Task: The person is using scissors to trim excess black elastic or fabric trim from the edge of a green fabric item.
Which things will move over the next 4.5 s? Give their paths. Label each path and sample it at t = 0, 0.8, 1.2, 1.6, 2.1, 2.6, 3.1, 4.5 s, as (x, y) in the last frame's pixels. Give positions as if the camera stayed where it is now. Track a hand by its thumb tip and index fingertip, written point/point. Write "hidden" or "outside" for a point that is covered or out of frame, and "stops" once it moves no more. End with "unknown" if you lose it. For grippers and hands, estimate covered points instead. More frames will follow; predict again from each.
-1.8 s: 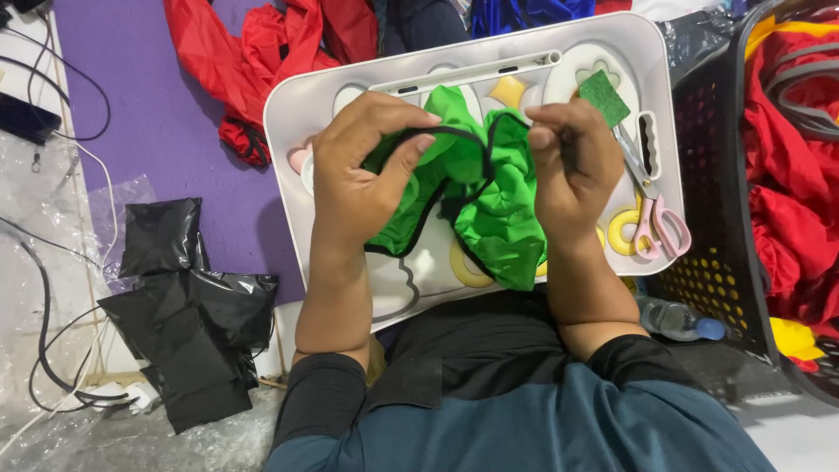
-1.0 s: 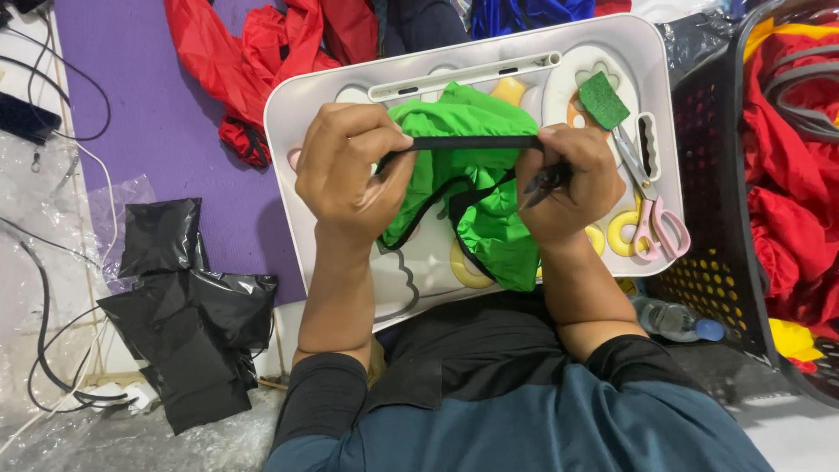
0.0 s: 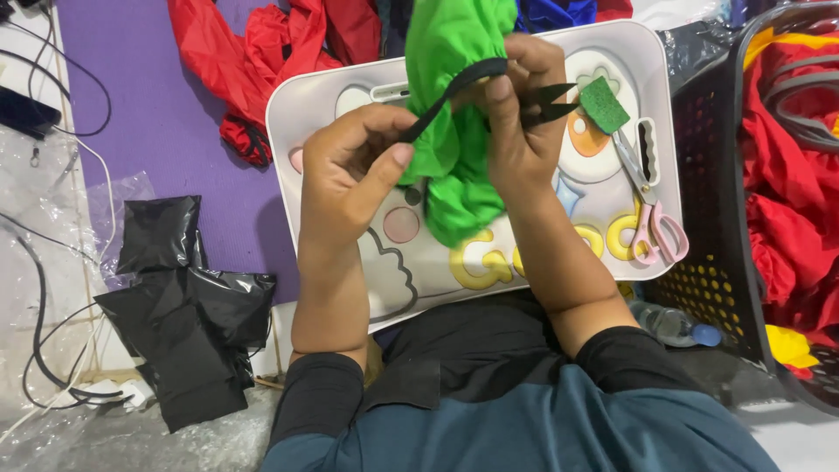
green fabric cover with black elastic trim: (456, 118) (462, 184) (466, 188) (471, 186) (477, 178) (474, 182) (468, 183) (480, 180)
black thread snips: (544, 105) (586, 115) (534, 183) (537, 165) (566, 157) (572, 119) (560, 120) (597, 142)
left hand: (408, 146)/(413, 125) (401, 140)/(404, 159) (443, 155)/(449, 155) (433, 138)/(422, 147) (411, 127)/(420, 145) (417, 136)/(412, 170) (412, 144)/(415, 153) (408, 126)/(416, 96)
right hand: (502, 81)/(505, 54) (550, 102)/(541, 124) (493, 158)/(502, 134) (521, 129)/(528, 135) (565, 115)/(558, 126) (537, 113)/(541, 120) (525, 118)/(529, 121) (569, 106)/(571, 108)

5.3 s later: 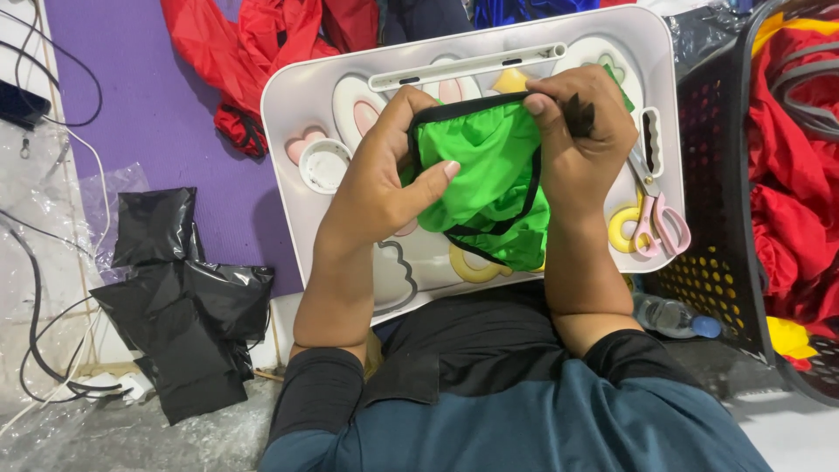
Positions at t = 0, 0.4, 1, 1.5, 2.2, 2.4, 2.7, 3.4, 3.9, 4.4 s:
green fabric cover with black elastic trim: (485, 177) (487, 177) (488, 176) (501, 161) (495, 142) (462, 146) (438, 153) (447, 160) (554, 165) (534, 152)
black thread snips: (579, 117) (573, 112) (571, 112) (563, 121) (601, 74) (642, 110) (682, 146) (686, 161) (628, 131) (659, 57)
white lap table with bunny print: (472, 164) (472, 164) (472, 164) (472, 164) (472, 164) (472, 164) (476, 150) (486, 154) (507, 164) (507, 164)
left hand: (456, 161)/(443, 136) (466, 181)/(449, 139) (452, 169)/(446, 137) (458, 106)/(453, 97) (373, 106)/(385, 84) (314, 154)/(315, 151) (299, 186)/(292, 183) (299, 189)/(296, 187) (482, 109)/(508, 99) (493, 88)/(496, 87)
right hand: (534, 95)/(532, 94) (527, 91)/(527, 90) (522, 91)/(525, 92) (520, 98)/(533, 90) (564, 62)/(567, 56) (690, 84)/(685, 66) (675, 138)/(670, 130) (686, 155)/(690, 143) (552, 160)/(581, 99) (581, 46)/(599, 41)

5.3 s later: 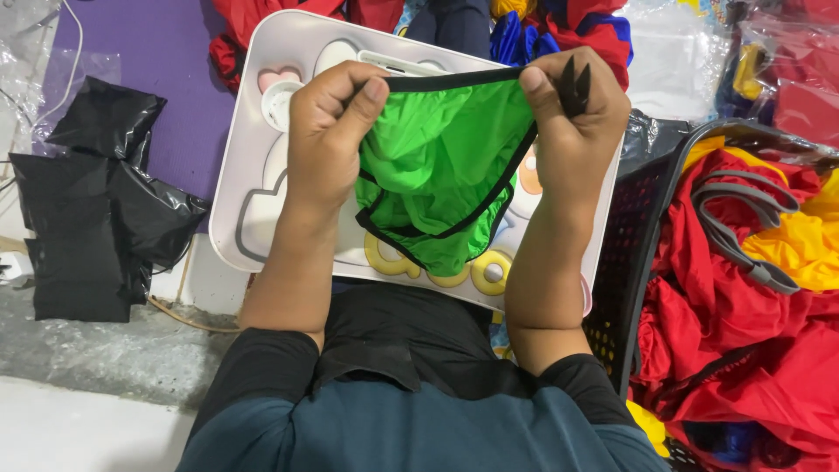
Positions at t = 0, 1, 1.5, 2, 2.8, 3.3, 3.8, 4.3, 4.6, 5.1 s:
green fabric cover with black elastic trim: (439, 164) (445, 183) (444, 178) (448, 175) (443, 176) (439, 176) (453, 145) (455, 145) (441, 145) (444, 159)
black thread snips: (574, 88) (522, 140) (542, 134) (572, 112) (543, 126) (487, 140) (586, 125) (622, 132) (595, 144) (617, 105)
left hand: (383, 80)/(390, 100) (450, 113)/(455, 112) (437, 104)/(434, 97) (413, 100)/(410, 133) (426, 106)/(430, 98) (438, 114)/(433, 113) (359, 94)/(360, 103) (338, 105)/(338, 134) (316, 90)/(337, 112) (391, 98)/(390, 129)
right hand: (528, 66)/(529, 88) (467, 112)/(475, 91) (493, 94)/(495, 82) (530, 78)/(528, 83) (503, 89)/(500, 91) (478, 103)/(471, 101) (584, 76)/(582, 95) (622, 80)/(623, 97) (592, 95)/(591, 107) (575, 66)/(565, 71)

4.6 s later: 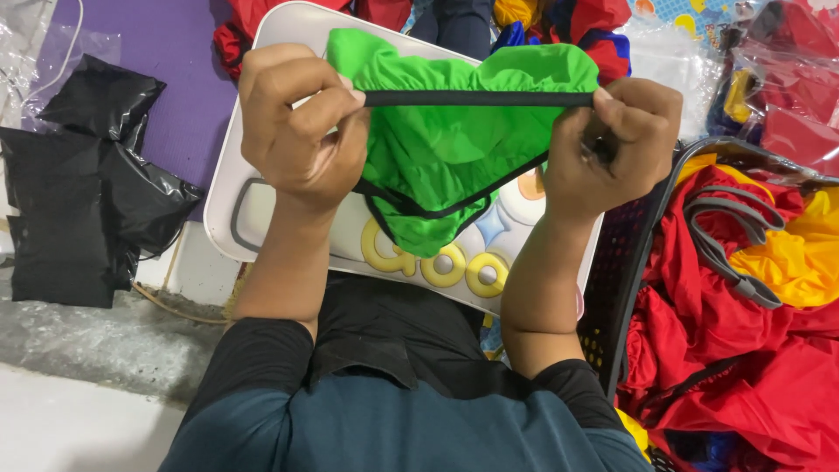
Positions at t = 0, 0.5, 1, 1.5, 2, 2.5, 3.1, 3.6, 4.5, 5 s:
green fabric cover with black elastic trim: (452, 138) (451, 154) (458, 151) (424, 173) (457, 137) (462, 148) (469, 149) (459, 153) (447, 160) (449, 167)
black thread snips: (600, 147) (622, 111) (641, 89) (509, 148) (587, 120) (638, 103) (668, 105) (640, 94) (497, 133) (508, 117)
left hand: (333, 75)/(354, 97) (404, 91)/(399, 121) (379, 82)/(341, 123) (442, 121)/(445, 121) (422, 99)/(418, 89) (410, 93)/(420, 117) (436, 126)/(445, 130) (429, 152)/(444, 139) (438, 125)/(443, 67) (451, 124)/(451, 123)
right hand: (599, 100)/(600, 109) (584, 71)/(574, 76) (607, 54)/(602, 72) (453, 125)/(457, 96) (543, 80)/(546, 83) (600, 64)/(603, 75) (634, 65)/(635, 74) (604, 56)/(605, 68) (466, 122)/(482, 124) (486, 102)/(480, 103)

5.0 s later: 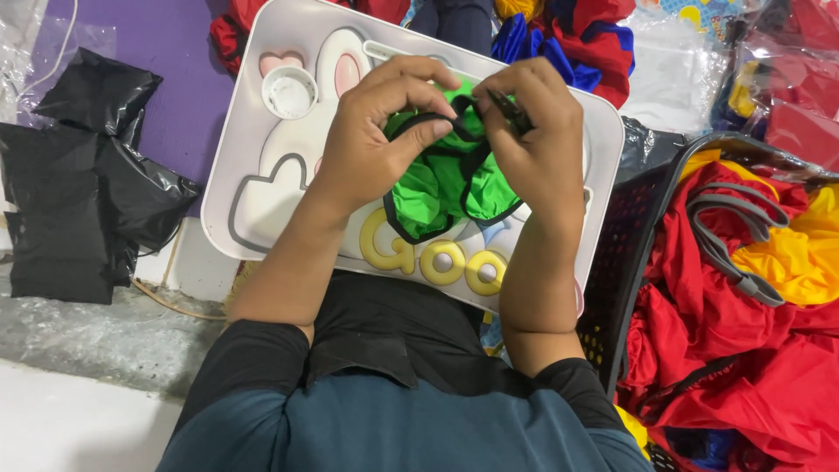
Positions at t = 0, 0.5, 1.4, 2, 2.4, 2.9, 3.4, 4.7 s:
green fabric cover with black elastic trim: (450, 164) (443, 163) (437, 161) (430, 163) (434, 165) stops
black thread snips: (511, 111) (511, 132) (504, 114) (475, 112) (488, 113) (478, 117) (488, 110) (508, 92)
left hand: (451, 119)/(452, 118) (433, 101)/(416, 100) (428, 103)/(409, 82) (432, 113)/(402, 81) (432, 118)/(398, 73) (434, 120)/(399, 66) (434, 118)/(407, 73) (424, 100)/(433, 98)
right hand: (488, 96)/(482, 97) (453, 116)/(466, 114) (474, 126)/(489, 80) (467, 122)/(471, 90) (479, 124)/(485, 89) (470, 126)/(476, 100) (480, 115)/(488, 92) (492, 104)/(508, 68)

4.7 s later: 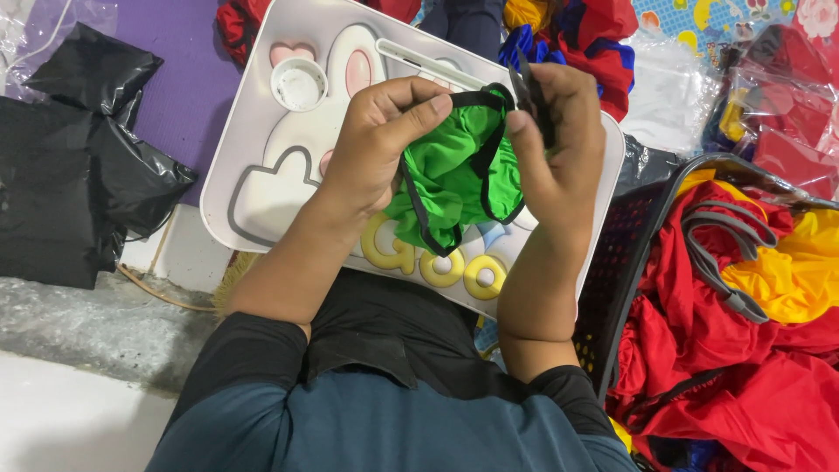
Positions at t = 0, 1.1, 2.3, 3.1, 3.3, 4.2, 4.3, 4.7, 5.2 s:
green fabric cover with black elastic trim: (452, 168) (452, 166) (451, 170) (448, 172) (448, 172) (446, 168) (444, 168) (442, 170) (432, 169)
black thread snips: (531, 100) (551, 107) (520, 117) (494, 121) (494, 118) (514, 118) (504, 117) (500, 117) (482, 114)
left hand: (446, 102)/(453, 100) (440, 95)/(450, 96) (434, 94)/(452, 97) (435, 98)/(451, 101) (435, 100)/(452, 102) (452, 109)/(444, 90) (453, 108)/(443, 91) (455, 112)/(447, 94) (442, 103)/(430, 85)
right hand: (515, 109)/(532, 76) (538, 116)/(561, 77) (507, 124)/(516, 99) (496, 131)/(500, 109) (498, 127)/(501, 110) (504, 130)/(515, 105) (499, 128)/(507, 105) (497, 127)/(504, 105) (482, 126)/(491, 101)

